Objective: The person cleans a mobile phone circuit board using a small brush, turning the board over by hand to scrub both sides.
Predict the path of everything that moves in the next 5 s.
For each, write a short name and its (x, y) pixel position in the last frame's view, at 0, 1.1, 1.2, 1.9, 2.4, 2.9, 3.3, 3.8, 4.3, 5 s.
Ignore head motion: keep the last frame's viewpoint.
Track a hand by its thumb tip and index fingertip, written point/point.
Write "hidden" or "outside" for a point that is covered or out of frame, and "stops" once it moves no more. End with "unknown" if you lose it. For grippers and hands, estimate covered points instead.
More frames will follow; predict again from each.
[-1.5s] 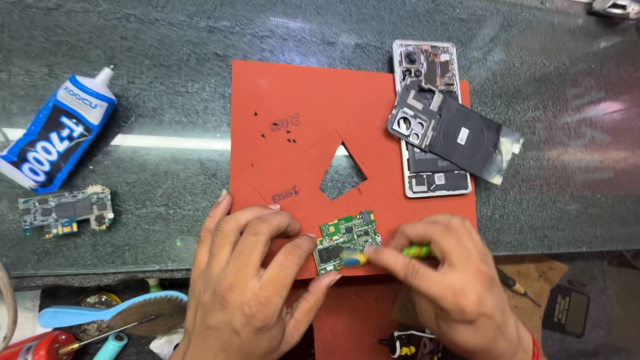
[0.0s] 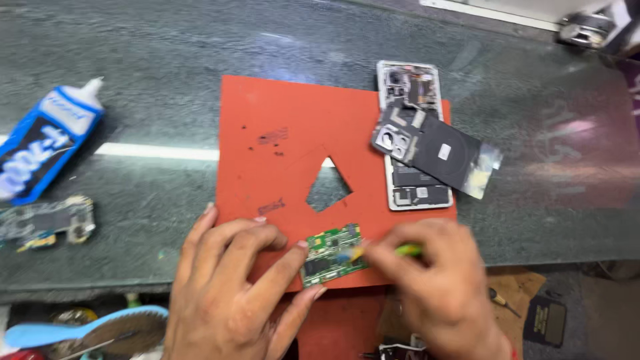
blue, yellow and green toothbrush: (386, 252) (356, 263) (391, 235) (372, 254) (362, 260) (359, 261) (380, 253) (376, 266) (417, 235) (380, 255)
left hand: (311, 300)/(298, 259) (313, 297)/(299, 253) (314, 298)/(301, 252) (314, 297)/(299, 254) (315, 298)/(300, 253) (314, 297)/(301, 252) (314, 298)/(302, 255) (315, 300)/(300, 258) (316, 287)/(304, 247) (320, 295)/(300, 261)
right hand: (395, 265)/(368, 250) (376, 275)/(342, 253) (407, 253)/(374, 223) (380, 266)/(356, 246) (372, 269)/(344, 252) (373, 270)/(344, 250) (384, 265)/(364, 244) (388, 277)/(359, 258) (422, 252)/(416, 241) (379, 261)/(349, 251)

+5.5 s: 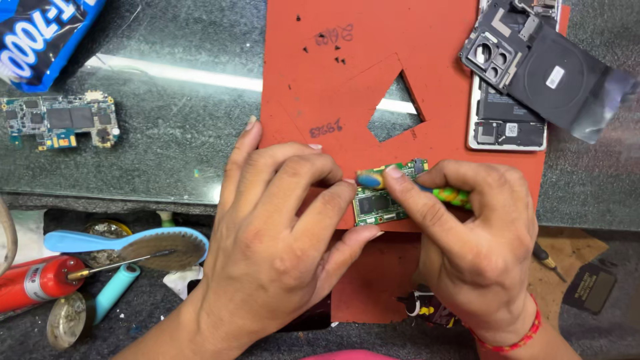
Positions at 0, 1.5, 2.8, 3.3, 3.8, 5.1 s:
green circuit board: (388, 195) (393, 193) (394, 199) (394, 202) (393, 203) (404, 202)
blue, yellow and green toothbrush: (422, 190) (428, 217) (442, 227) (432, 228) (426, 228) (461, 201)
left hand: (371, 236)/(347, 190) (364, 241)/(355, 189) (364, 242)/(352, 193) (359, 240)/(358, 193) (357, 243)/(356, 198) (372, 254)/(391, 230)
right hand: (422, 201)/(389, 174) (426, 230)/(398, 207) (437, 241)/(416, 228) (439, 236)/(414, 228) (434, 236)/(409, 227) (457, 217)/(450, 183)

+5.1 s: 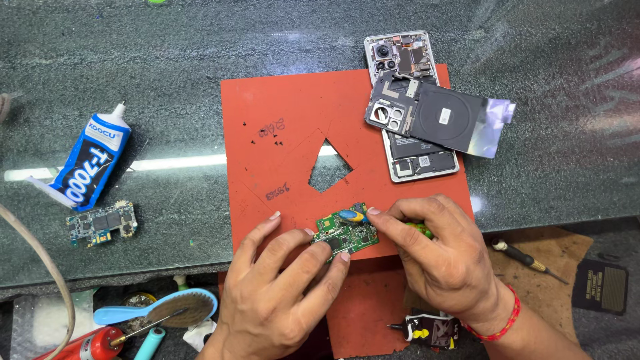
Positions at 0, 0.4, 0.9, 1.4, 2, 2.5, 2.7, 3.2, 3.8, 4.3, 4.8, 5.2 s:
blue, yellow and green toothbrush: (392, 222) (397, 218) (397, 226) (399, 216) (398, 224) (390, 237) (404, 212) (382, 226) (392, 232) (382, 224) (429, 212) (422, 218)
left hand: (331, 277)/(340, 255) (333, 268)/(309, 229) (332, 271)/(311, 237) (332, 273)/(311, 239) (333, 268)/(310, 234) (331, 270)/(310, 235) (329, 273)/(308, 238) (331, 270)/(308, 237) (327, 270)/(310, 234) (328, 272)/(311, 235) (330, 269)/(311, 230) (330, 268)/(310, 227)
right hand: (399, 235)/(373, 211) (405, 231)/(400, 213) (410, 243)/(373, 223) (404, 235)/(370, 212) (419, 238)/(378, 217) (407, 247)/(371, 234) (411, 234)/(376, 216) (387, 246)/(357, 235) (392, 249)/(357, 238) (381, 241)/(349, 228) (418, 214)/(404, 199) (417, 220)/(415, 208)

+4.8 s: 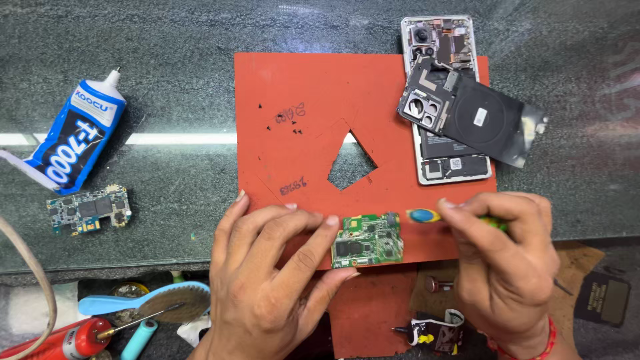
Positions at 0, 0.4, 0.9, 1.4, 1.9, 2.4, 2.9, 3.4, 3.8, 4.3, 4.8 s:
green circuit board: (367, 240) (368, 236) (355, 228) (359, 219) (349, 193) (340, 134) (327, 141) (324, 137) (325, 142) (327, 153) (342, 200)
blue, yellow and green toothbrush: (464, 219) (450, 223) (451, 240) (470, 221) (426, 239) (459, 215) (377, 93) (364, 117) (363, 100) (369, 146) (451, 67)
left hand: (348, 273)/(331, 230) (346, 271)/(327, 225) (348, 257)/(322, 220) (354, 248)/(324, 219) (333, 223)/(312, 186) (321, 178)/(303, 128) (305, 180)/(285, 141) (317, 202)/(299, 173) (313, 204)/(295, 182) (311, 213)/(295, 193) (341, 246)/(316, 189)
right hand: (449, 219)/(439, 203) (443, 224)/(444, 212) (443, 245)/(439, 234) (447, 233)/(446, 223) (428, 236)/(430, 231) (460, 221)/(461, 199) (410, 106)/(367, 83) (386, 142)/(343, 125) (383, 124)/(347, 105) (351, 179)/(351, 128) (424, 75)/(439, 54)

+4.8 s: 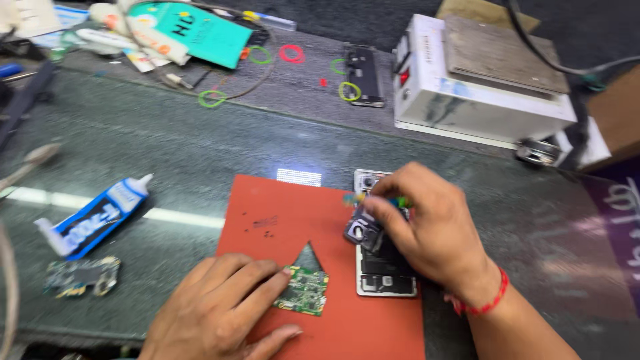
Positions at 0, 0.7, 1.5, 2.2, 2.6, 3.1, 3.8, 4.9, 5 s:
green circuit board: (302, 290) (309, 300) (311, 297) (303, 299) (297, 302) (293, 307) (302, 321) stops
blue, yellow and green toothbrush: (386, 202) (399, 196) (332, 265) (324, 291) (321, 290) (341, 263) (335, 342) outside (332, 342)
left hand: (294, 334)/(282, 276) (287, 321)/(282, 290) (278, 308)/(289, 281) (288, 327)/(278, 283) (285, 331)/(275, 287) (278, 358)/(267, 307) (290, 358)/(281, 311) (296, 337)/(283, 292) (299, 347)/(285, 301)
right hand: (368, 204)/(379, 192) (379, 206)/(382, 185) (351, 279)/(321, 267) (340, 307)/(312, 297) (340, 309)/(311, 288) (339, 283)/(328, 262) outside/(338, 338) outside/(326, 344) outside/(324, 334)

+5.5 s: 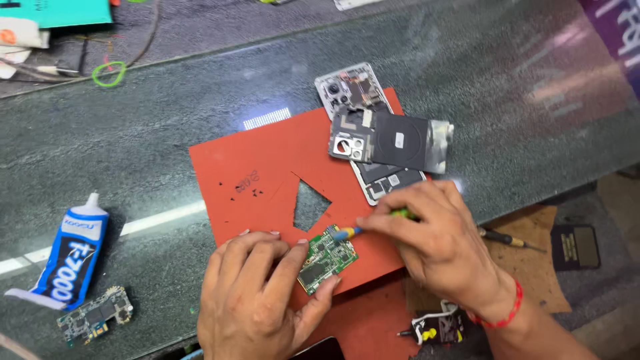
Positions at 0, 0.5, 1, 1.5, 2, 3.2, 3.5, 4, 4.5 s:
green circuit board: (326, 258) (325, 258) (323, 260) (327, 238) (324, 259) (312, 266) (313, 265) (306, 263) (306, 266)
blue, yellow and green toothbrush: (376, 223) (350, 263) (343, 265) (365, 233) (364, 255) (355, 268) (368, 249) (357, 259) (360, 240)
left hand: (328, 279)/(302, 246) (333, 280)/(303, 245) (331, 279)/(297, 239) (332, 264)/(292, 262) (333, 286)/(297, 279) (295, 290)/(282, 267) (301, 286)/(286, 269) (295, 276)/(281, 271) (294, 279)/(282, 275)
right hand: (387, 242)/(359, 238) (373, 262)/(346, 247) (366, 265)/(335, 250) (373, 243)/(358, 238) (369, 256)/(353, 260) (356, 274)/(339, 272) (368, 251)/(354, 248) (367, 266)/(346, 262) (365, 245)/(354, 237)

